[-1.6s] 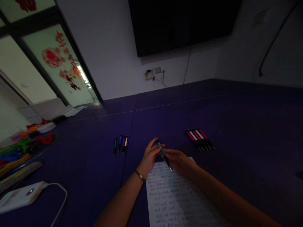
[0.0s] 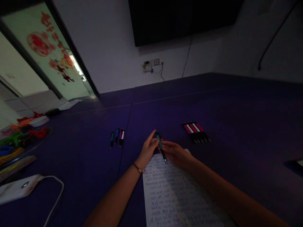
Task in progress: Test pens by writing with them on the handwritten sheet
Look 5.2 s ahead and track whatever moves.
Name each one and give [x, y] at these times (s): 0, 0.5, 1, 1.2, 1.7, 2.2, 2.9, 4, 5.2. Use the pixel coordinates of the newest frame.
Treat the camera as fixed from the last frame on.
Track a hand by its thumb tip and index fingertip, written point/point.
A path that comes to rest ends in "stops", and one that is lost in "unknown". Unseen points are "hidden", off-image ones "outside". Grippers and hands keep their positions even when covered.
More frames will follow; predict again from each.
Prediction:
green and black pen: [161, 147] [172, 145] [190, 143] [194, 154] [185, 161] [185, 161] [185, 160] [184, 160] [189, 159]
left hand: [159, 141]/[156, 131] [158, 141]/[160, 136] outside/[177, 188] [192, 206]/[175, 178] [195, 209]/[181, 189] [192, 207]/[182, 188] [194, 209]/[182, 189] stops
right hand: [163, 149]/[159, 143] [166, 143]/[171, 148] [167, 140]/[170, 143] [171, 155]/[175, 159] [172, 163]/[177, 171] [173, 163]/[177, 170] [173, 162]/[177, 170] [174, 163]/[177, 170] [173, 159]/[181, 168]

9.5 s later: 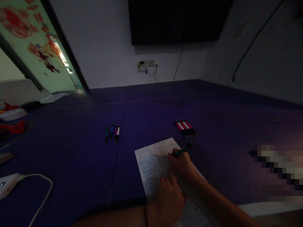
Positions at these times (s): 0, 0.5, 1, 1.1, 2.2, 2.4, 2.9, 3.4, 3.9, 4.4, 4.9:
green and black pen: [181, 151] [180, 152] [181, 152] [181, 152] [182, 151] [182, 151] [186, 146] [163, 133] [163, 135] [160, 137] [158, 140]
left hand: [185, 194]/[174, 176] [185, 195]/[173, 177] [185, 195]/[174, 177] [185, 195]/[174, 176] [185, 194]/[174, 176] [185, 195]/[173, 176] [184, 195]/[173, 176] [181, 197]/[171, 172] [155, 137]/[157, 138] [152, 135]/[152, 131] [158, 139]/[154, 130]
right hand: [169, 154]/[173, 159] [170, 154]/[173, 160] [170, 154]/[173, 159] [170, 154]/[173, 159] [170, 153]/[174, 159] [170, 154]/[174, 159] [171, 148]/[176, 156] [163, 132]/[161, 132] [168, 130]/[160, 130] [162, 137]/[157, 132] [159, 139]/[156, 135]

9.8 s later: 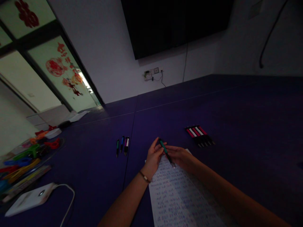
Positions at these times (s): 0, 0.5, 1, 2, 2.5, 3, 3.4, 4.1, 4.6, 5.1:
green and black pen: [167, 153] [167, 153] [166, 152] [161, 146] [180, 138] [186, 138] [191, 138] stops
left hand: [164, 148]/[158, 138] [162, 148]/[158, 140] [161, 150]/[158, 140] [155, 144]/[151, 137] [175, 137]/[173, 131] unknown
right hand: [167, 153]/[162, 146] [167, 153]/[161, 147] [167, 154]/[162, 148] [166, 149]/[163, 152] [163, 167]/[160, 168] [164, 168]/[157, 166] [164, 168]/[154, 164] stops

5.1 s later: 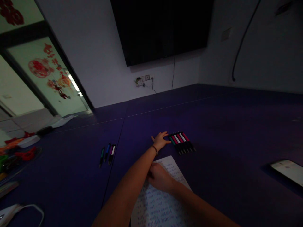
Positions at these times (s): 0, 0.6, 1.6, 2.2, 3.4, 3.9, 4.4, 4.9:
white and black pen: [113, 153] [113, 153] [113, 153] [113, 153] [131, 148] [156, 153] [148, 151] [153, 152]
left hand: [172, 142]/[169, 132] [166, 138]/[162, 129] [108, 151]/[105, 154] [109, 150]/[108, 150] [131, 145]/[132, 147] [156, 149]/[158, 150] [151, 149]/[151, 148] [154, 154]/[154, 150]
right hand: [148, 176]/[137, 171] [147, 176]/[142, 177] [147, 173]/[143, 172] [147, 173]/[142, 172] [146, 167]/[144, 166] [155, 153]/[154, 154] [155, 151]/[156, 157] [165, 144]/[163, 149]

